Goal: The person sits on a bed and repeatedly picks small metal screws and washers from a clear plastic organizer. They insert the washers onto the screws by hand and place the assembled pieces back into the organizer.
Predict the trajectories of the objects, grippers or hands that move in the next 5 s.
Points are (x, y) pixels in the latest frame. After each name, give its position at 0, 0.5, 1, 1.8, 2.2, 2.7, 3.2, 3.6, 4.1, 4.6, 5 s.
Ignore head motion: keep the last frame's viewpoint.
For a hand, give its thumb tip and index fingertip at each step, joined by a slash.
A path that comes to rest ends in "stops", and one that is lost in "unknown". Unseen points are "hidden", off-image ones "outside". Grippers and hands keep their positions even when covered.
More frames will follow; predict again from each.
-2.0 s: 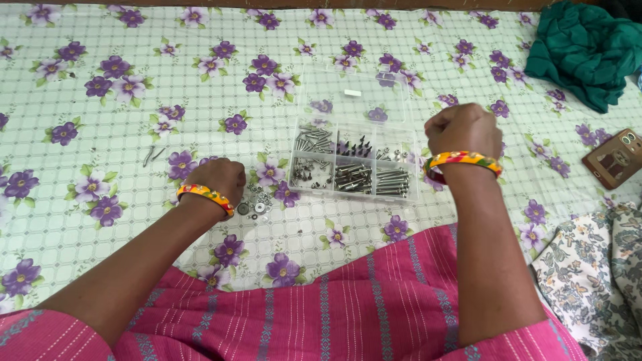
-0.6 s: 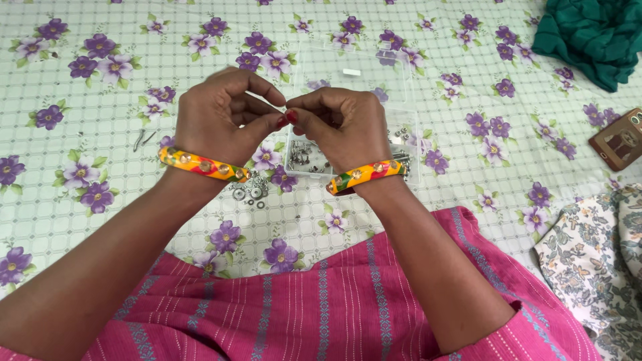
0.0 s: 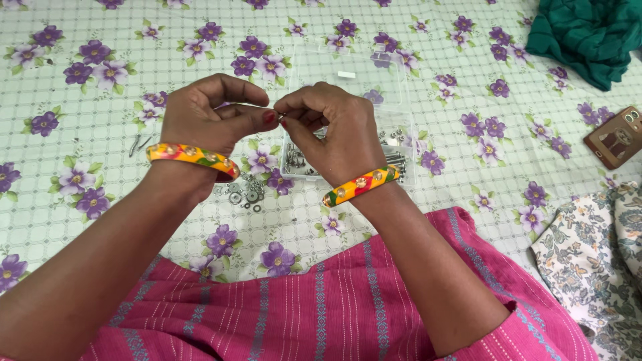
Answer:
small metal screw: (280, 117) (279, 102) stops
small metal washer: (277, 116) (277, 100) (277, 98) (275, 96) (275, 96) (274, 97) (274, 97) (273, 98) hidden hidden hidden
left hand: (271, 117)/(263, 99) (266, 102)/(276, 110) (268, 101)/(280, 111) (267, 100)/(279, 106) (267, 99)/(279, 105) (266, 93)/(273, 105) (265, 91)/(270, 112) (263, 90)/(268, 108) (267, 103)/(273, 107) (273, 104)/(276, 111) (274, 104)/(275, 111)
right hand: (286, 119)/(281, 109) (288, 104)/(285, 92) (288, 106)/(284, 89) (287, 104)/(284, 89) (288, 104)/(282, 88) (283, 104)/(282, 89) (284, 107)/(280, 86) (279, 111)/(276, 90) (286, 110)/(282, 93) stops

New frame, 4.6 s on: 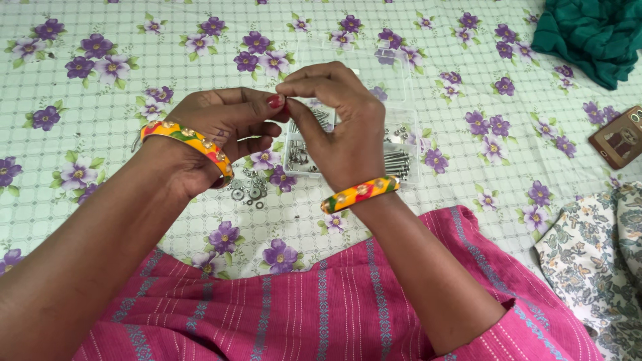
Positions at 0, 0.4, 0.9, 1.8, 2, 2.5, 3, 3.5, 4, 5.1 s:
left hand: (276, 100)/(278, 108) (277, 101)/(277, 108) (272, 96)/(283, 105) (270, 93)/(282, 103) (273, 94)/(279, 102) (272, 94)/(281, 106) (273, 97)/(280, 105) (269, 88)/(281, 103) stops

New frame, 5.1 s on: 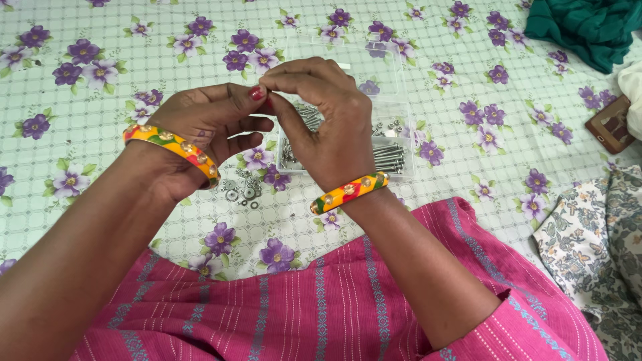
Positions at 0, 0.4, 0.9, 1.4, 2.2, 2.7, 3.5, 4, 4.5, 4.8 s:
small metal screw: (268, 90) (269, 92) (269, 93) (267, 93) (263, 87) (269, 90) (269, 91) (265, 90) (351, 94) (395, 117)
left hand: (254, 90)/(262, 101) (254, 92)/(265, 103) (254, 89)/(264, 100) (255, 90)/(270, 103) (251, 83)/(267, 98) (253, 86)/(264, 98) (256, 89)/(264, 98) (252, 88)/(267, 102) (248, 118)/(251, 118) (229, 149)/(229, 148)
right hand: (276, 97)/(267, 79) (275, 98)/(268, 82) (276, 99)/(269, 84) (274, 98)/(270, 87) (276, 97)/(268, 79) (275, 96)/(272, 86) (274, 97)/(273, 88) (277, 97)/(273, 85) (357, 90)/(365, 85) (399, 118)/(405, 116)

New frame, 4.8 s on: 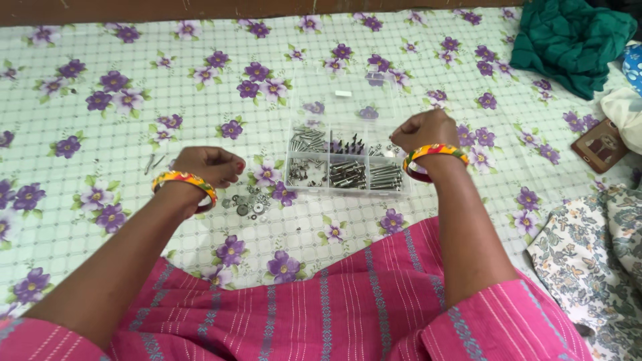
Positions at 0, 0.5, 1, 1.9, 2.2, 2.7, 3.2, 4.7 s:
left hand: (240, 166)/(240, 166) (253, 191)/(252, 184) (253, 194)/(247, 189) (290, 144)/(285, 131) (281, 140)/(278, 131) (283, 133)/(291, 142) (279, 130)/(288, 141) (284, 129)/(292, 146)
right hand: (395, 139)/(401, 137) (363, 126)/(365, 123) (307, 174)/(314, 166) (301, 143)/(298, 135) (293, 145)/(288, 133) (298, 139)/(295, 126) (298, 139)/(294, 125) (296, 143)/(294, 131)

